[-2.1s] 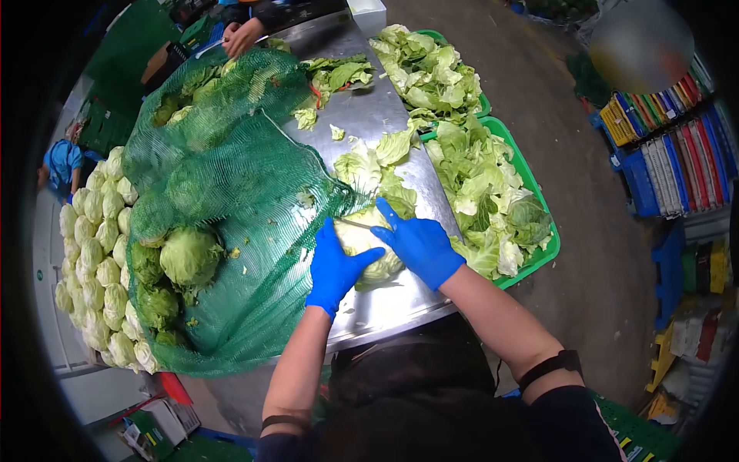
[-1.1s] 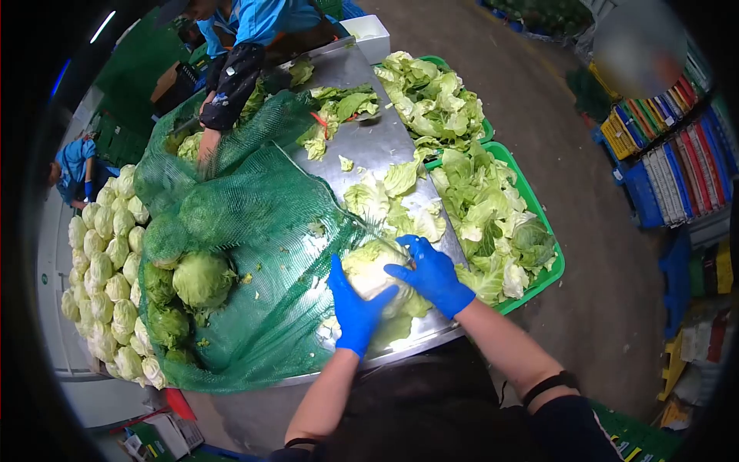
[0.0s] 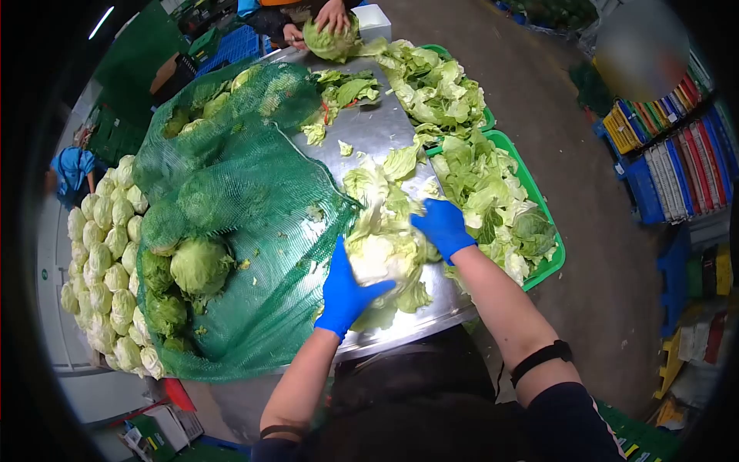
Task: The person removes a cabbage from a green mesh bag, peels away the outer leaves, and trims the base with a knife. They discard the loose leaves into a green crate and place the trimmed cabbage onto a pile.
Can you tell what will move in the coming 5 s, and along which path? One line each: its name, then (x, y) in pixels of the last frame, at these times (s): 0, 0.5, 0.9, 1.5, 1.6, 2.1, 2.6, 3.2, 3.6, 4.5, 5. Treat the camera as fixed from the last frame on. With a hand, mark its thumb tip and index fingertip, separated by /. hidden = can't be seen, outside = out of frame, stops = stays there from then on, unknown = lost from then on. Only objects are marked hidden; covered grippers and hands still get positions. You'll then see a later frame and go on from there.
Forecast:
pale green cabbage: (382, 256) (373, 262) (384, 266) (375, 274) (377, 274) (387, 260) (394, 244) (396, 250) (408, 264) (384, 250) (383, 256)
curved knife: hidden hidden hidden hidden (424, 247) (413, 245) (399, 241) (400, 195) (397, 211) (390, 254) hidden
left hand: (393, 285)/(340, 241) (382, 286)/(335, 247) (387, 302)/(354, 241) (377, 309)/(350, 248) (375, 307)/(348, 247) (389, 296)/(345, 257) (411, 254)/(342, 219) (414, 272)/(352, 229) (406, 294)/(385, 227) (401, 265)/(350, 240) (399, 262)/(353, 241)
right hand: (415, 216)/(424, 210) (406, 257)/(414, 239) (396, 275)/(402, 213) (404, 275)/(412, 249) (421, 277)/(427, 263) (395, 262)/(409, 235) (413, 255)/(427, 214) (406, 211)/(417, 200) (425, 235)/(441, 190) (407, 265)/(406, 225) (393, 243)/(389, 220)

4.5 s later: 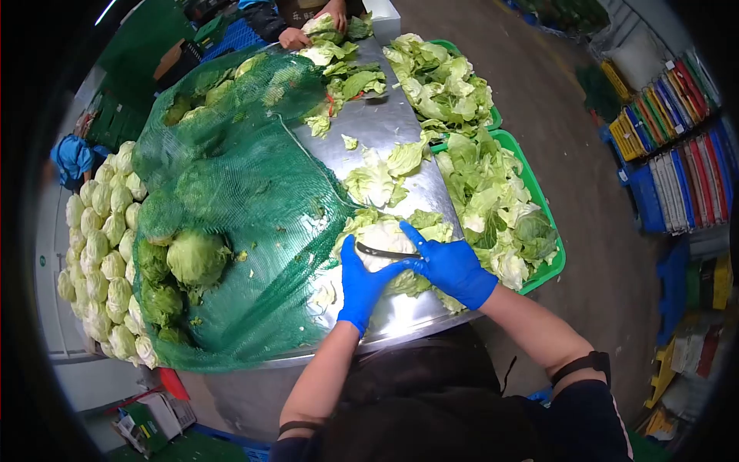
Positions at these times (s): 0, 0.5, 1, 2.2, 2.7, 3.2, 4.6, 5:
pale green cabbage: (385, 248) (383, 254) (392, 277) (353, 295) (364, 290) (363, 291) (403, 252) (403, 267)
curved knife: (390, 253) hidden hidden (384, 243) (386, 244) (389, 245) hidden (437, 208)
left hand: (401, 264)/(350, 236) (400, 261)/(353, 237) (409, 304)/(356, 265) (336, 300)/(328, 273) (397, 305)/(386, 273) (343, 288)/(359, 270) (429, 272)/(373, 227) (419, 288)/(369, 240)
right hand: (407, 265)/(408, 224) (394, 242)/(391, 218) (411, 215)/(422, 202) (402, 252)/(398, 231) (421, 238)/(431, 198) (388, 271)/(393, 274) (419, 237)/(425, 222) (429, 219)/(440, 211)

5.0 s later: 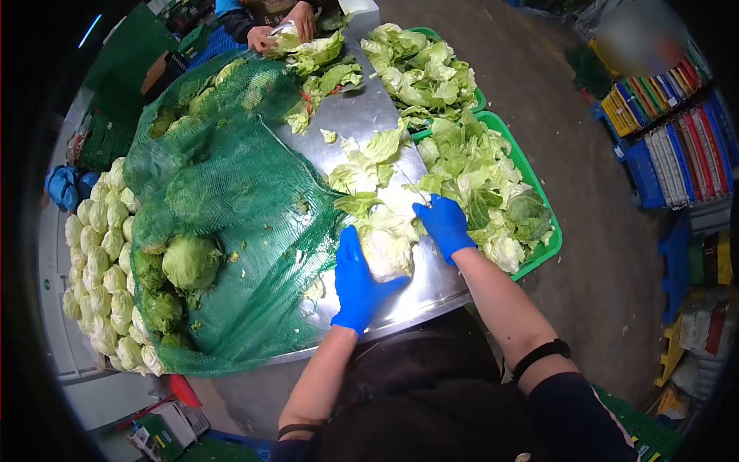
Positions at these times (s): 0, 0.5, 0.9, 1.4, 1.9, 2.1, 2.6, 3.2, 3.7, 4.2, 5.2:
pale green cabbage: (383, 255) (371, 249) (361, 258) (344, 275) (349, 277) (356, 278) (368, 291) (323, 296) (267, 305) (174, 324) hidden
curved knife: (417, 193) (368, 261) (395, 233) (426, 202) (373, 247) (344, 271) (435, 212) (376, 219) (258, 302) (329, 239) (264, 248)
left hand: (403, 276)/(347, 230) (389, 271)/(342, 225) (382, 280)/(322, 248) (338, 288)/(319, 260) (339, 292)/(326, 259) (363, 296)/(329, 255) (365, 309)/(341, 262) (337, 301)/(317, 271) (292, 312)/(277, 287) (162, 337)/(167, 304) (88, 276)/(93, 259)
right hand: (410, 205)/(421, 196) (392, 259)/(385, 241) (392, 250)/(403, 230) (427, 223)/(444, 200) (416, 231)/(417, 211) (369, 286)/(363, 245) (402, 219)/(394, 203) (370, 247)/(369, 232) (268, 304)/(261, 285) (331, 255)/(327, 227) (262, 262)/(264, 249)

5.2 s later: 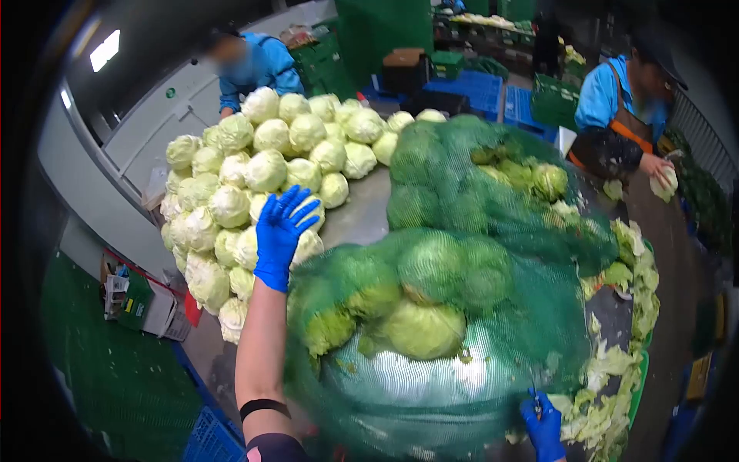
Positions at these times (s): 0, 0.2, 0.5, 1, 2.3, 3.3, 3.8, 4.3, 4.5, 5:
large leafy green cabbage: (423, 327) (423, 327) (432, 329) (435, 366) (576, 417) (585, 411) (581, 417) (582, 421) (582, 415) (560, 431)
curved knife: (535, 396) (539, 405) (508, 425) (495, 381) (599, 449) hidden hidden (601, 440) (597, 438) (587, 434)
left hand: (271, 198)/(297, 189) (354, 275)/(364, 271) (432, 337)/(415, 306) (418, 384)/(402, 361) (584, 450)/(600, 406) (595, 435)/(620, 394) (589, 442)/(613, 400) (586, 448)/(613, 407) (587, 445)/(612, 403) (585, 443)/(586, 409)
right hand: (526, 406)/(530, 395) (528, 415)/(535, 399) (499, 426)/(503, 411) (474, 407)/(497, 370) (597, 453)/(602, 444) (597, 431)/(596, 427) (593, 439)/(593, 433) (597, 453)/(596, 446) (577, 435)/(578, 428) (573, 453)/(580, 434)

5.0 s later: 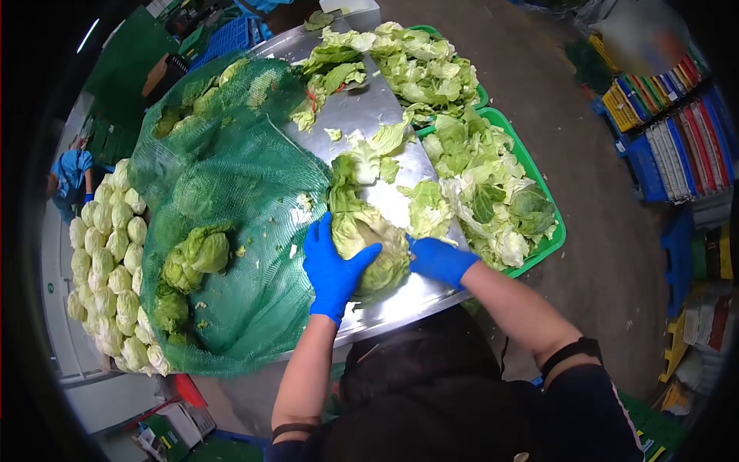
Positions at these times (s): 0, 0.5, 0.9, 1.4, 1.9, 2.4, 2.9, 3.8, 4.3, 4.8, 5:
large leafy green cabbage: (369, 251) (338, 289) (339, 293) (381, 258) (372, 240) (368, 255) (366, 236) (357, 270) (323, 291) (339, 282) (362, 280)
curved knife: (416, 233) (409, 235) (486, 198) (401, 193) (385, 218) (441, 192) (414, 200) (371, 213) (360, 249) (421, 176) (469, 174)
cut cabbage base with leaves: hidden (401, 223) (486, 192) (482, 193) (482, 193) (482, 193) (482, 193) (482, 193) (482, 193) hidden hidden
left hand: (376, 250)/(326, 218) (341, 321)/(290, 284) (314, 316)/(293, 267) (385, 279)/(337, 238) (378, 254)/(335, 222) (360, 272)/(343, 212) (387, 261)/(329, 220) (392, 291)/(366, 236) (335, 318)/(289, 277) (305, 289)/(325, 271) (336, 277)/(367, 259)
right hand: (411, 265)/(406, 238) (418, 259)/(422, 251) (480, 217)/(488, 206) (395, 225)/(413, 215) (396, 229)/(409, 198) (421, 208)/(440, 193) (375, 227)/(386, 199) (371, 240)/(375, 235) (373, 269)/(370, 242) (437, 217)/(434, 186) (461, 193)/(462, 162)

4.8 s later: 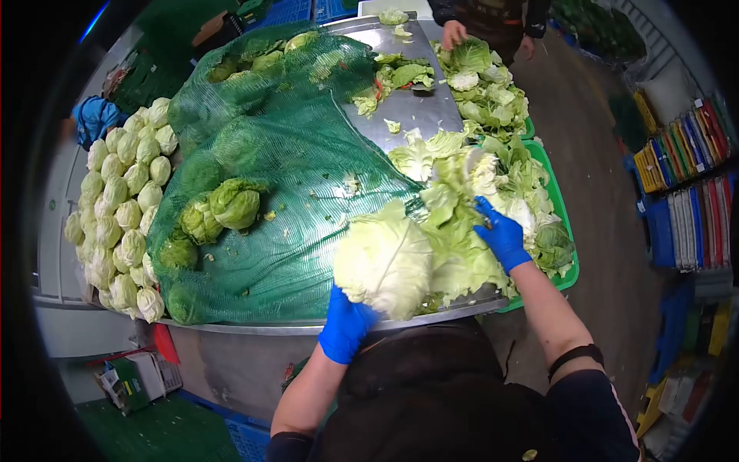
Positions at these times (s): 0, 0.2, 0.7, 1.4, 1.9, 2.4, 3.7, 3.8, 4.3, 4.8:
large leafy green cabbage: (381, 266) (404, 269) (429, 246) (428, 222) (424, 223) (426, 232) (412, 270) (405, 268) (396, 276) (408, 291)
curved knife: (471, 187) (515, 196) (451, 230) (439, 219) (435, 215) (431, 211) (440, 237) (452, 244) (437, 237) (438, 251)
left hand: (344, 265)/(370, 252) (381, 260)/(412, 250) (438, 275)/(408, 213) (442, 245)/(393, 205) (442, 250)/(394, 204) (444, 258)/(401, 207) (423, 300)/(403, 255) (414, 295)/(385, 251) (404, 307)/(371, 255) (414, 324)/(400, 273)
right hand: (477, 229)/(480, 199) (504, 211)/(510, 183) (439, 244)/(444, 220) (449, 244)/(469, 209) (438, 221)/(461, 194) (441, 231)/(444, 202) (444, 271)/(455, 237) (448, 272)/(455, 243) (422, 252)/(427, 224) (437, 262)/(441, 256)

